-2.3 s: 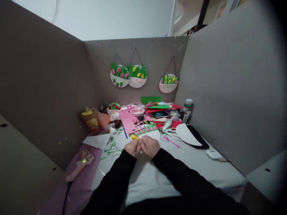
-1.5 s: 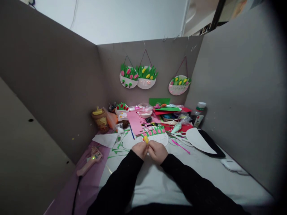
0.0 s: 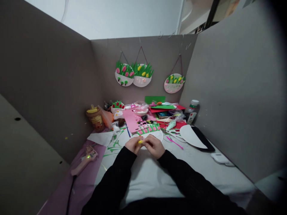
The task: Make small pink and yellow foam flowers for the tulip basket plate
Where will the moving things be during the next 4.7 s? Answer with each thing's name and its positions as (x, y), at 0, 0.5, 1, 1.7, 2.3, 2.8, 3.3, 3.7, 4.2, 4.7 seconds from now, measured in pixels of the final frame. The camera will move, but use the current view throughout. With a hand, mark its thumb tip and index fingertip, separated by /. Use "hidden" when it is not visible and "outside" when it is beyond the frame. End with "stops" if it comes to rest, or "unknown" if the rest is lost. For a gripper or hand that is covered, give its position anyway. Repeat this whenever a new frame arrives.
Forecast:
yellow foam clay in clear bag: (140, 142) (134, 142) (136, 139) (136, 139) (136, 140) (138, 141) (130, 138) (131, 136) (138, 140) (138, 137)
yellow foam clay lump: hidden hidden hidden hidden hidden hidden (163, 125) (148, 135) hidden hidden
left hand: (143, 144)/(142, 138) (141, 141)/(139, 140) (140, 141)/(138, 136) (139, 140)/(136, 137) (139, 140)/(137, 139) (142, 142)/(139, 141) (136, 136)/(133, 136) (136, 135)/(134, 134) (142, 140)/(140, 136) (139, 138)/(137, 133)
right hand: (145, 143)/(144, 144) (144, 146)/(141, 148) (146, 140)/(145, 139) (144, 142)/(147, 139) (144, 144)/(142, 139) (143, 143)/(143, 143) (159, 127)/(158, 127) (149, 138)/(148, 132) (143, 140)/(147, 143) (147, 136)/(149, 138)

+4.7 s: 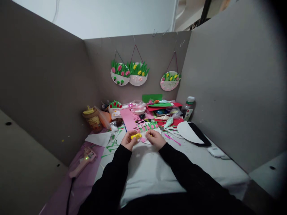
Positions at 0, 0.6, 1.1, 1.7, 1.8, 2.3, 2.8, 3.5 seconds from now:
yellow foam clay in clear bag: (136, 136) (135, 140) (135, 141) (137, 144) (137, 146) (140, 147) (140, 146) (138, 143)
left hand: (137, 136)/(135, 132) (136, 137)/(136, 139) (134, 136)/(134, 138) (136, 139)/(136, 140) (136, 139)/(136, 141) (139, 139)/(139, 142) (139, 140)/(139, 143) (136, 138)/(136, 139)
right hand: (145, 134)/(147, 137) (142, 144)/(141, 143) (144, 142)/(143, 143) (144, 140)/(143, 142) (143, 140)/(143, 141) (143, 140)/(143, 142) (143, 140)/(142, 142) (145, 138)/(144, 139)

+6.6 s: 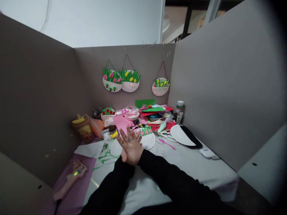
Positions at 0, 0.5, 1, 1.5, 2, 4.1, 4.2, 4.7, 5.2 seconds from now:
yellow foam clay lump: hidden hidden hidden hidden hidden (131, 145) (132, 145) (138, 144) (138, 144)
right hand: (115, 167)/(113, 139) (116, 160)/(119, 134) (114, 162)/(117, 137) (112, 182)/(108, 151) (111, 174)/(107, 148) (135, 135)/(132, 132) (133, 143)/(130, 140) (139, 143)/(137, 143) (138, 144)/(137, 143)

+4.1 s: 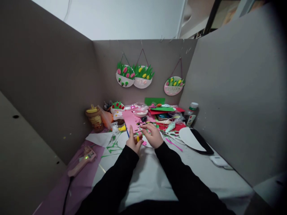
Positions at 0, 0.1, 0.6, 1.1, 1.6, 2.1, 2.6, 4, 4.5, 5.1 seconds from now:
yellow foam clay lump: (138, 139) (139, 139) (146, 139) (145, 138) (145, 139) (144, 140) (141, 138) hidden hidden hidden
tiny yellow foam clay ball: hidden hidden hidden hidden hidden hidden (154, 134) hidden hidden (146, 138)
left hand: (145, 140)/(133, 127) (144, 141)/(133, 127) (146, 139)/(145, 138) (145, 139)/(141, 136) (145, 138)/(139, 135) (145, 139)/(139, 135) (142, 135)/(138, 134) (141, 137)/(139, 137) (143, 139)/(141, 135) (133, 129)/(137, 134)
right hand: (143, 130)/(140, 127) (141, 137)/(138, 133) (146, 138)/(145, 137) (146, 138)/(145, 138) (146, 139)/(144, 139) (145, 140)/(143, 139) (153, 134)/(152, 133) (145, 142)/(143, 136) (144, 141)/(142, 137) (146, 138)/(145, 138)

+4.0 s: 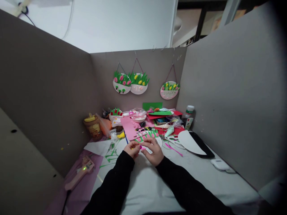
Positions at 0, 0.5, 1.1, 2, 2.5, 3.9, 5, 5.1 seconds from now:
tiny yellow foam clay ball: hidden hidden (144, 145) (133, 153) hidden hidden (132, 155) (133, 156)
left hand: (140, 145)/(138, 144) (141, 146)/(140, 142) (131, 137)/(135, 142) (121, 138)/(133, 136) (116, 141)/(128, 135) (115, 141)/(127, 135) (120, 142)/(131, 136) (121, 142)/(132, 137)
right hand: (143, 149)/(140, 144) (143, 148)/(140, 145) (145, 145)/(144, 145) (135, 160)/(132, 153) (133, 162)/(130, 148) (132, 165)/(128, 150) (135, 157)/(130, 151) (136, 156)/(131, 153)

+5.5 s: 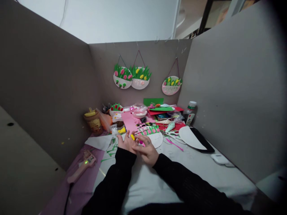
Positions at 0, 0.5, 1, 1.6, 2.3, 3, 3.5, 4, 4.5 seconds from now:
yellow foam clay lump: (133, 137) (132, 136) (129, 135) (127, 135) (128, 135) (131, 137) (136, 139) (125, 138) (121, 139)
tiny yellow foam clay ball: hidden hidden hidden (130, 145) (130, 147) (132, 147) (135, 150) hidden hidden
left hand: (118, 135)/(130, 131) (115, 135)/(127, 130) (114, 135)/(126, 130) (114, 134)/(125, 130) (115, 134)/(125, 131) (118, 134)/(128, 131) (123, 134)/(133, 132) (121, 133)/(124, 132) (121, 134)/(119, 132)
right hand: (140, 149)/(132, 146) (143, 154)/(130, 141) (142, 155)/(129, 145) (143, 154)/(129, 145) (143, 155)/(130, 146) (139, 150)/(132, 147) (137, 148)/(134, 148) (149, 135)/(148, 134) (138, 153)/(136, 153)

